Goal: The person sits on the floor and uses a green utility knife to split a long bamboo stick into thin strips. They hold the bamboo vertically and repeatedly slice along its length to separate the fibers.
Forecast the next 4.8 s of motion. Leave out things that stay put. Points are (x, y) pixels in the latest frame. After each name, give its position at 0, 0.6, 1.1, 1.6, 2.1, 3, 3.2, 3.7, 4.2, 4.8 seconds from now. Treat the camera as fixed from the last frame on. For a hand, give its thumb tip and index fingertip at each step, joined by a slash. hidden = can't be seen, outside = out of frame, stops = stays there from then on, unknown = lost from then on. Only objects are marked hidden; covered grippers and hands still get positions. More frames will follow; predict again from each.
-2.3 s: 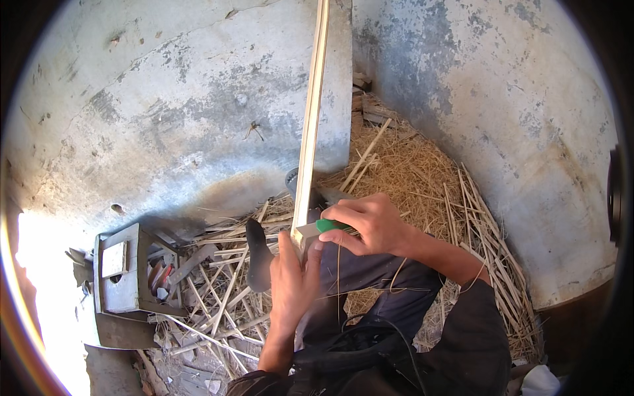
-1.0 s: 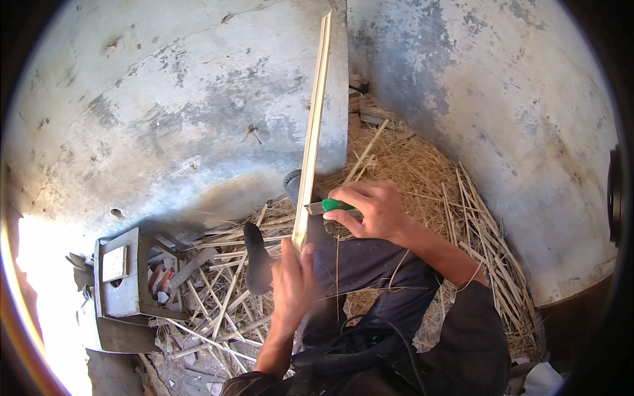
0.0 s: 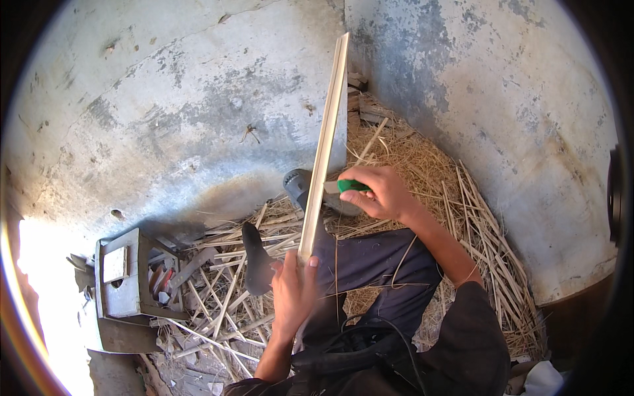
long bamboo stick: (306, 247) (303, 238) (304, 241) (312, 250) (313, 257) (316, 262) (317, 261) (301, 261) (326, 253) (310, 248)
green utility knife: (349, 185) (335, 214) (336, 210) (353, 177) (363, 165) (380, 139) (381, 136) (399, 130) (373, 121) (371, 133)
left hand: (309, 259)/(302, 263) (310, 249)/(304, 255) (313, 250)/(305, 256) (314, 262)/(310, 263) (316, 283)/(308, 287) (311, 296)/(306, 299) (312, 297)/(307, 298) (302, 295)/(295, 294) (315, 289)/(309, 287) (308, 271)/(298, 272)
right hand: (340, 197)/(343, 182) (328, 227)/(332, 209) (329, 221)/(332, 206) (343, 186)/(348, 175) (353, 172)/(357, 161) (373, 139)/(374, 138) (374, 135)/(376, 136) (389, 132)/(395, 126) (366, 133)/(367, 125) (373, 148)/(382, 150)

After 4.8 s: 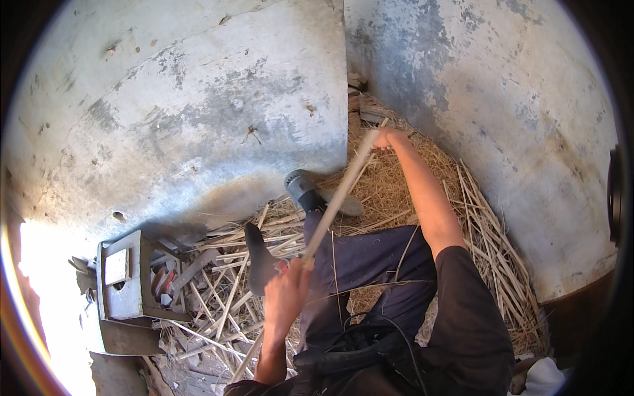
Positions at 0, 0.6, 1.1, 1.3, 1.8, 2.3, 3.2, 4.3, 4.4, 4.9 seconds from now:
long bamboo stick: (312, 247) (340, 269) (280, 249) (289, 244) (297, 236) (298, 229) (296, 234) (304, 235) stops
green utility knife: (371, 133) (369, 144) (370, 122) (368, 105) (329, 202) (319, 227) (315, 224) (327, 203) (327, 203) (328, 197)
left hand: (311, 271)/(301, 272) (328, 290)/(321, 285) (285, 266)/(286, 268) (281, 259)/(296, 261) (282, 248)/(308, 251) (288, 246)/(308, 250) (290, 243)/(304, 252) (294, 247)/(312, 253) (296, 247)/(312, 254) (297, 250)/(305, 262)
right hand: (373, 147)/(382, 150) (374, 150)/(383, 151) (365, 126)/(370, 126) (366, 109)/(365, 110) (325, 214)/(328, 197) (317, 240)/(316, 218) (313, 234)/(317, 215) (322, 217)/(326, 197) (321, 217)/(326, 198) (322, 209)/(329, 194)

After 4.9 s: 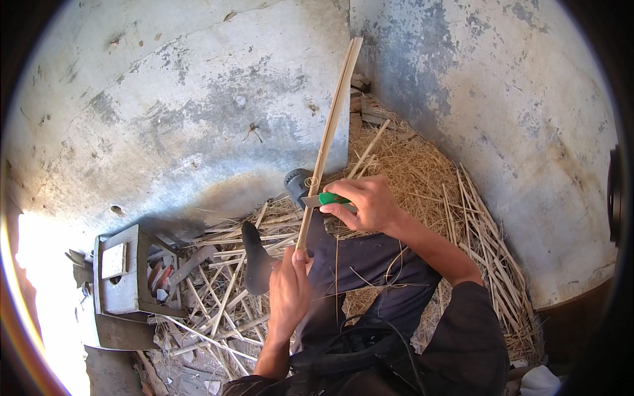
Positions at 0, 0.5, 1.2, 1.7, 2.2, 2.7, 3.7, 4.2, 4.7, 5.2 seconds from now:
long bamboo stick: (302, 240) (302, 242) (303, 252) (304, 258) (314, 266) (300, 263) (314, 257) (327, 252) (340, 223) (346, 212)
green utility knife: (329, 198) (332, 193) (342, 171) (347, 162) (369, 144) (391, 131) (406, 143) (408, 146) (438, 144) (431, 141)
left hand: (296, 250)/(303, 262) (295, 252)/(301, 263) (297, 268)/(301, 275) (298, 273)/(299, 281) (303, 289)/(305, 296) (289, 291)/(297, 295) (289, 292)/(285, 277) (291, 301)/(281, 291) (261, 300)/(257, 300) (270, 301)/(267, 302)
right hand: (322, 210)/(329, 196) (324, 204)/(331, 192) (335, 177)/(342, 171) (338, 171)/(345, 164) (360, 143)/(365, 143) (386, 131)/(382, 136) (398, 128)/(390, 129) (405, 126)/(400, 129) (444, 123)/(434, 119) (437, 120)/(422, 112)

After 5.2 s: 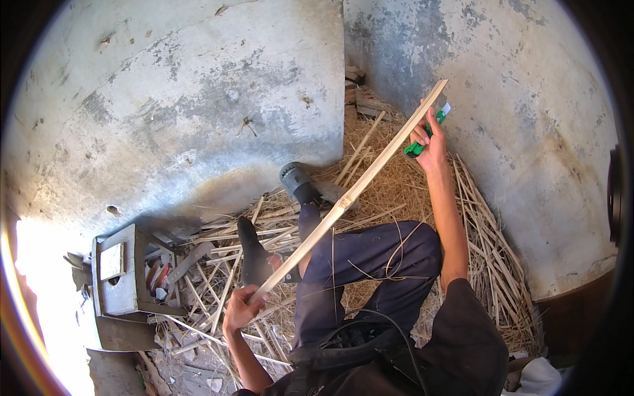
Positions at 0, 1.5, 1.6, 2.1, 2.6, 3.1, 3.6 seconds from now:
long bamboo stick: (343, 205) (333, 201) (333, 201) (332, 204) (336, 200) (323, 183) (343, 197)
green utility knife: (428, 132) (423, 130) (424, 130) (425, 132) (424, 135) (415, 132) (408, 132)
left hand: (268, 296)/(265, 298) (264, 290)/(264, 303) (264, 290)/(264, 302) (264, 292)/(262, 305) (269, 287)/(269, 300) (265, 282)/(260, 285) (274, 284)/(267, 285)
right hand: (434, 110)/(418, 102) (412, 115)/(416, 114) (413, 116)/(416, 115) (416, 115)/(417, 103) (418, 113)/(416, 98) (399, 115)/(400, 104) (391, 117)/(387, 111)

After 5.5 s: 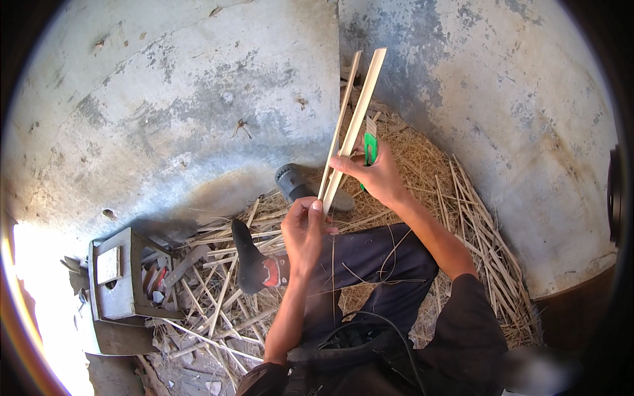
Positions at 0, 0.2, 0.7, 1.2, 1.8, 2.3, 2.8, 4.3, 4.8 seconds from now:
long bamboo stick: (327, 203) (326, 204) (324, 211) (326, 234) (331, 230) (332, 235) (377, 211) (360, 208) (371, 195)
green utility knife: (369, 153) (365, 156) (369, 161) (381, 155) (384, 154) (391, 153) (440, 138) (423, 103) (439, 109)
thin bamboo strip: (338, 129) (331, 128) (320, 136) (317, 141) (294, 134) (268, 187) (278, 226) (291, 248) (206, 245)
left hand: (317, 200)/(323, 203) (315, 201)/(323, 204) (312, 198)/(320, 206) (312, 192)/(321, 207) (304, 184)/(317, 203) (259, 194)/(278, 215) (217, 210)/(243, 212) (321, 232)/(313, 235) (223, 209)/(213, 205)
right hand: (333, 162)/(337, 158) (333, 159)/(334, 158) (359, 139)/(338, 161) (379, 124)/(357, 149) (382, 124)/(362, 150) (403, 123)/(386, 142) (460, 109)/(440, 115) (437, 65)/(409, 61) (459, 79)/(435, 70)

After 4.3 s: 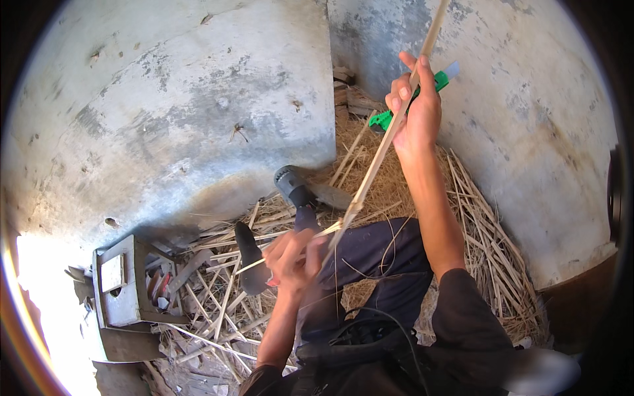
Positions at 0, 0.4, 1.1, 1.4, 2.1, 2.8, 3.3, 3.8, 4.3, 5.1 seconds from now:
long bamboo stick: (356, 205) (367, 192) (315, 214) (310, 215) (311, 220) (319, 232) (306, 238) (314, 239) (316, 254) (321, 256)
green utility knife: (413, 98) (431, 104) (395, 146) (341, 207) (339, 211) (361, 180) (340, 201) (348, 194) (383, 154) (361, 179)
thin bamboo strip: (289, 247) (208, 247) hidden hidden hidden hidden hidden hidden hidden hidden
left hand: (319, 229)/(311, 233) (222, 211)/(214, 208) (294, 234)/(317, 252) (291, 237)/(311, 255) (300, 242)/(311, 257) (304, 250)/(311, 264) (292, 249)/(310, 266) (302, 248)/(311, 266) (305, 264)/(316, 279) (309, 266)/(320, 275)
right hand: (426, 60)/(398, 58) (449, 72)/(425, 65) (394, 128)/(375, 123) (332, 222)/(333, 199) (332, 225)/(336, 206) (343, 200)/(350, 184) (333, 212)/(327, 189) (340, 205)/(336, 180) (371, 161)/(372, 147) (351, 188)/(358, 172)

